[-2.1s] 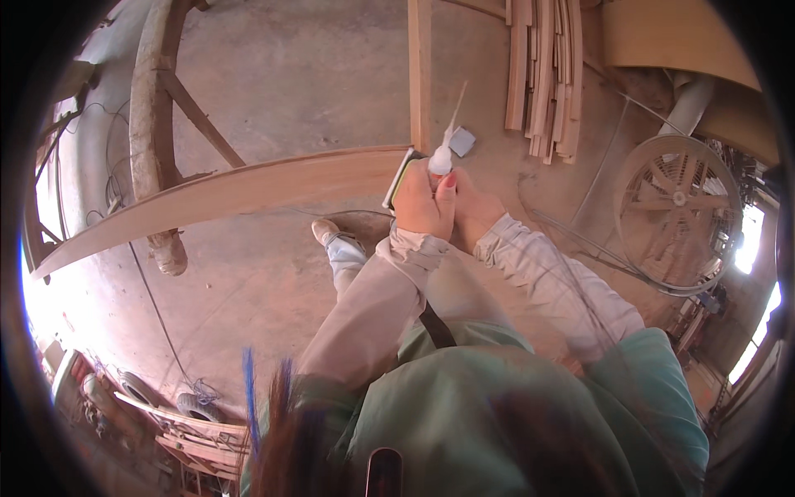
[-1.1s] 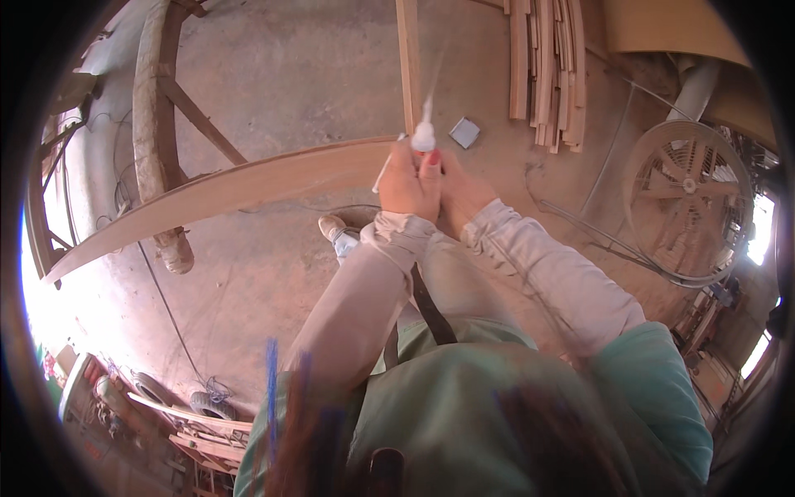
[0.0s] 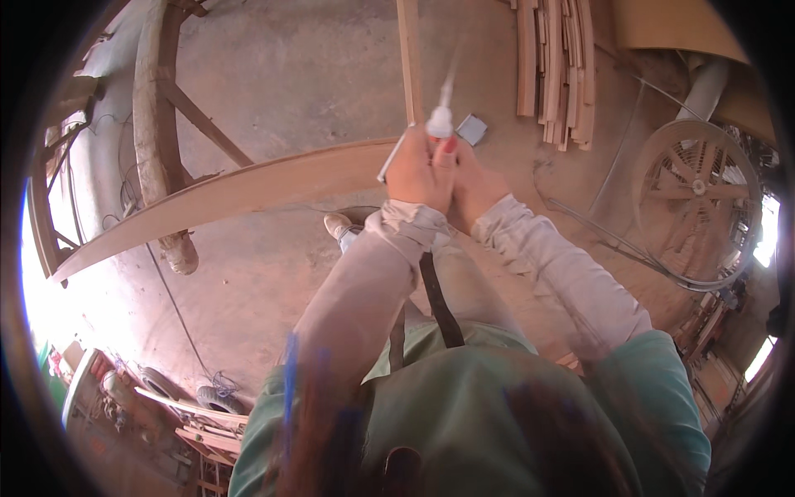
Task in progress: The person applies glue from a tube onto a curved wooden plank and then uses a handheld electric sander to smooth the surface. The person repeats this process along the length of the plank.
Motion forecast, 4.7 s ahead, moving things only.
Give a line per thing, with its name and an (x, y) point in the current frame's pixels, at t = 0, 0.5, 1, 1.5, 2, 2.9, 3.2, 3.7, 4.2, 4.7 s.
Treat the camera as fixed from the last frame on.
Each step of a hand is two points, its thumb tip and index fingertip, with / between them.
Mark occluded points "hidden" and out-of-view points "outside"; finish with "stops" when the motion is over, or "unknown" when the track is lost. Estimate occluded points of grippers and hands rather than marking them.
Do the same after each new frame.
white glue bottle with long nozzle: (440, 124) (247, 177) (413, 132) (263, 179) (403, 144) (152, 174) (214, 151) (342, 199) (301, 253) (294, 254)
green and grey electric palm sander: (396, 162) (312, 172) (385, 163) (316, 177) (372, 176) (210, 208) (280, 198) (419, 188) (386, 190) (387, 194)
left hand: (447, 140)/(431, 141) (260, 180)/(267, 176) (425, 144)/(412, 140) (273, 183)/(279, 183) (410, 159)/(399, 154) (158, 181)/(175, 176) (222, 161)/(229, 161) (346, 215)/(341, 207) (300, 260)/(302, 253) (295, 259)/(295, 255)
right hand: (430, 198)/(423, 164) (286, 223)/(283, 201) (423, 205)/(414, 172) (306, 225)/(297, 210) (417, 218)/(407, 184) (221, 213)/(187, 197) (288, 207)/(255, 182) (449, 208)/(422, 169) (425, 213)/(387, 175) (426, 219)/(388, 180)

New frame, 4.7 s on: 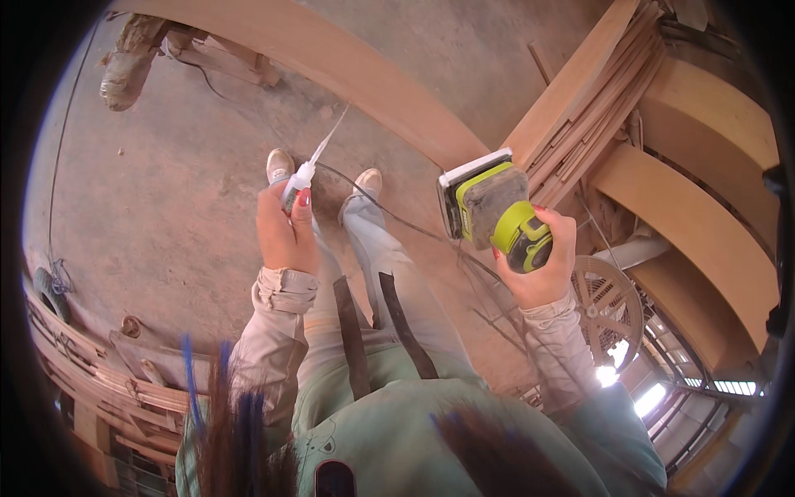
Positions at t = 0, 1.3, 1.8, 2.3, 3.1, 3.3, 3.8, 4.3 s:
white glue bottle with long nozzle: (299, 183) (284, 179) (237, 201) (236, 198) (251, 183) (252, 161) (226, 137) (218, 138)
green and grey electric palm sander: (496, 209) (482, 203) (389, 105) (414, 129) (411, 129) (442, 153) (460, 168) (461, 172)
left hand: (302, 191)/(293, 183) (284, 192)/(278, 181) (234, 212)/(246, 199) (231, 210)/(245, 197) (245, 196)/(255, 187) (249, 172)/(250, 170) (228, 145)/(224, 152) (220, 145)/(217, 154)
right hand: (503, 250)/(534, 208) (493, 243)/(520, 200) (414, 148)/(407, 68) (442, 170)/(432, 103) (441, 174)/(435, 105) (465, 198)/(475, 135) (478, 215)/(501, 155) (479, 218)/(504, 160)

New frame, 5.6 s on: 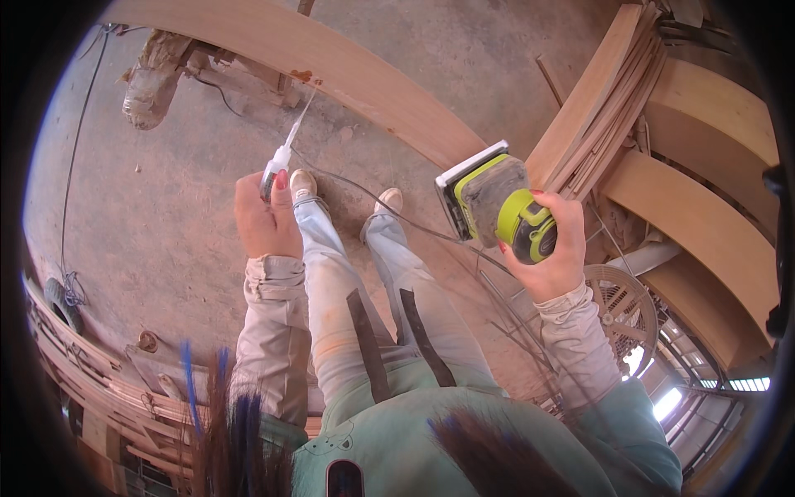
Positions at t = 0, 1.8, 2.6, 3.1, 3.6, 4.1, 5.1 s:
white glue bottle with long nozzle: (277, 165) (296, 173) (313, 179) (316, 184) (252, 177) hidden (502, 98)
green and grey electric palm sander: hidden hidden (500, 208) (504, 204) (441, 132) outside (422, 134)
left hand: (279, 174)/(271, 179) (298, 182)/(289, 186) (314, 192)/(302, 191) (318, 195)/(304, 197) (270, 175)/(278, 168) unknown

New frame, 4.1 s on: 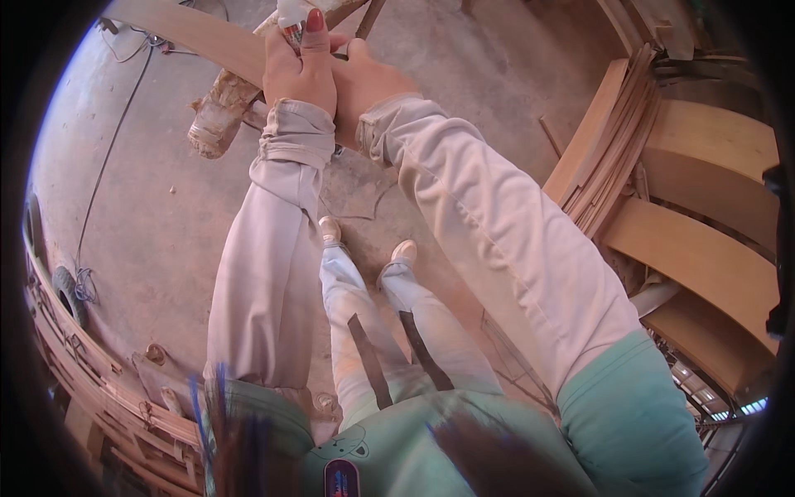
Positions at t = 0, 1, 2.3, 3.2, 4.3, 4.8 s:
white glue bottle with long nozzle: (292, 12) (496, 170) (465, 95) (522, 175) (506, 178) (314, 37)
green and grey electric palm sander: (338, 55) (440, 196) (395, 161) (454, 201) (451, 198) (423, 184)
left hand: (316, 15)/(311, 33) (492, 175)/(481, 164) (459, 124)/(445, 114) (513, 186)/(501, 172) (502, 194)/(493, 179) (348, 41)/(339, 63)
right hand: (320, 125)/(313, 69) (467, 220)/(471, 178) (427, 181)/(437, 127) (470, 222)/(484, 177) (470, 225)/(473, 189) (347, 134)/(334, 86)

